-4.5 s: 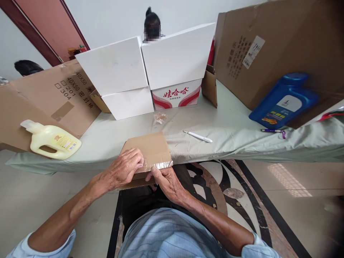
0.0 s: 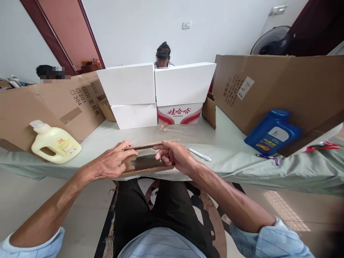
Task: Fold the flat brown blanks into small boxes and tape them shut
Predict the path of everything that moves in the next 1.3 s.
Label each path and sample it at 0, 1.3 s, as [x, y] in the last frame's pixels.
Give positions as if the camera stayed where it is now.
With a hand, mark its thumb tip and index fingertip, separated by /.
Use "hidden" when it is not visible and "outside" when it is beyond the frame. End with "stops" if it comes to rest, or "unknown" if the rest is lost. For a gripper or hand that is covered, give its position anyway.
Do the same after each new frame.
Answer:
small brown cardboard box: [146, 159] [139, 155]
left hand: [123, 162]/[137, 157] [119, 174]/[123, 149]
right hand: [159, 142]/[153, 149] [145, 142]/[158, 144]

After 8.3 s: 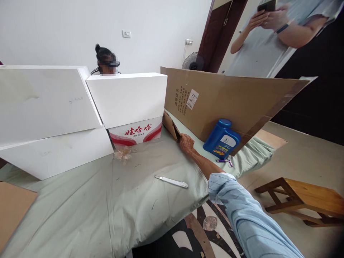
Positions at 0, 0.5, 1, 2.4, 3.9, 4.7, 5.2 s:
small brown cardboard box: [173, 127] [178, 121] [176, 118] stops
small brown cardboard box: hidden hidden outside outside [77, 243] [73, 237] [73, 233]
white utility knife: [173, 181] [173, 181] [173, 181] [173, 181] hidden [163, 176] [99, 207]
right hand: [179, 138]/[179, 137] [182, 138]/[182, 135] [182, 143]/[182, 138] [129, 255]/[117, 214] [91, 187]/[114, 186] [171, 177]/[173, 180] [98, 214]/[108, 209]

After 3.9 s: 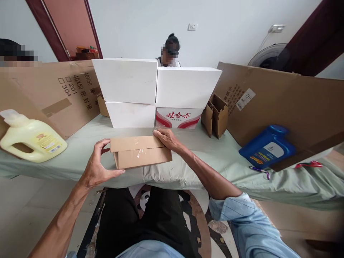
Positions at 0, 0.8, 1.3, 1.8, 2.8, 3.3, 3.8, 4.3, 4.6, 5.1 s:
small brown cardboard box: [141, 151] [139, 149] [138, 149] [137, 149] [137, 148] [136, 148] [135, 151] [136, 154] [138, 154] [138, 158]
white utility knife: hidden [189, 158] [155, 142] [147, 144] [166, 133] [179, 154] [182, 156] [185, 158] stops
left hand: [124, 167]/[110, 140] [124, 168]/[109, 148] [123, 169]/[110, 150] [123, 169]/[112, 150] [121, 169]/[112, 152] [118, 158]/[115, 147] [115, 154]/[114, 145] [120, 154]/[119, 141] [122, 163]/[120, 141] [128, 159]/[127, 153]
right hand: [153, 130]/[161, 138] [196, 161]/[197, 163] [155, 141]/[157, 145] [147, 142]/[150, 145] [163, 130]/[168, 132] [178, 152]/[179, 152] [147, 148]/[148, 136] [153, 152]/[156, 153] [155, 164]/[157, 167] [148, 170]/[158, 167]

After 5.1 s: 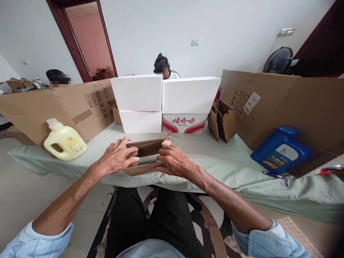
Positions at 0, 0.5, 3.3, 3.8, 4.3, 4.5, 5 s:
small brown cardboard box: [145, 156] [150, 163] [233, 124] [231, 125] [228, 122] stops
white utility knife: [192, 162] [192, 162] [192, 162] [192, 162] [192, 162] [192, 162] [186, 158]
left hand: [136, 157]/[136, 152] [126, 183]/[124, 159] unknown
right hand: [154, 167]/[163, 165] [165, 174]/[168, 167] [234, 134]/[235, 133] [228, 135]/[232, 133] unknown

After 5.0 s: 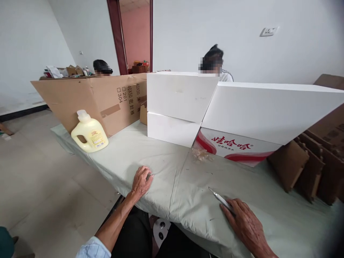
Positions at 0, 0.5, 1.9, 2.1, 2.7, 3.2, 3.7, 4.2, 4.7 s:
small brown cardboard box: [144, 115] [144, 115] [144, 115] [144, 115] [144, 115] [144, 115] [144, 115] [125, 126] [121, 132]
white utility knife: [223, 201] [217, 187] [218, 187] [219, 186] [220, 184] [181, 167] [169, 169] [170, 169] [182, 173]
left hand: [151, 174]/[151, 174] [151, 178]/[152, 175] [197, 167]/[195, 163] [194, 166]/[193, 163] [178, 173]/[178, 168] [151, 181]/[153, 176] [137, 172]/[139, 169] [122, 135]/[117, 125] [120, 135]/[117, 137]
right hand: [221, 205]/[224, 205] [218, 188]/[219, 192] [220, 188]/[219, 192] [219, 188]/[219, 190] [218, 185]/[220, 189] [182, 169]/[184, 171] [170, 170]/[172, 172] [172, 170]/[172, 172] [184, 175]/[184, 178]

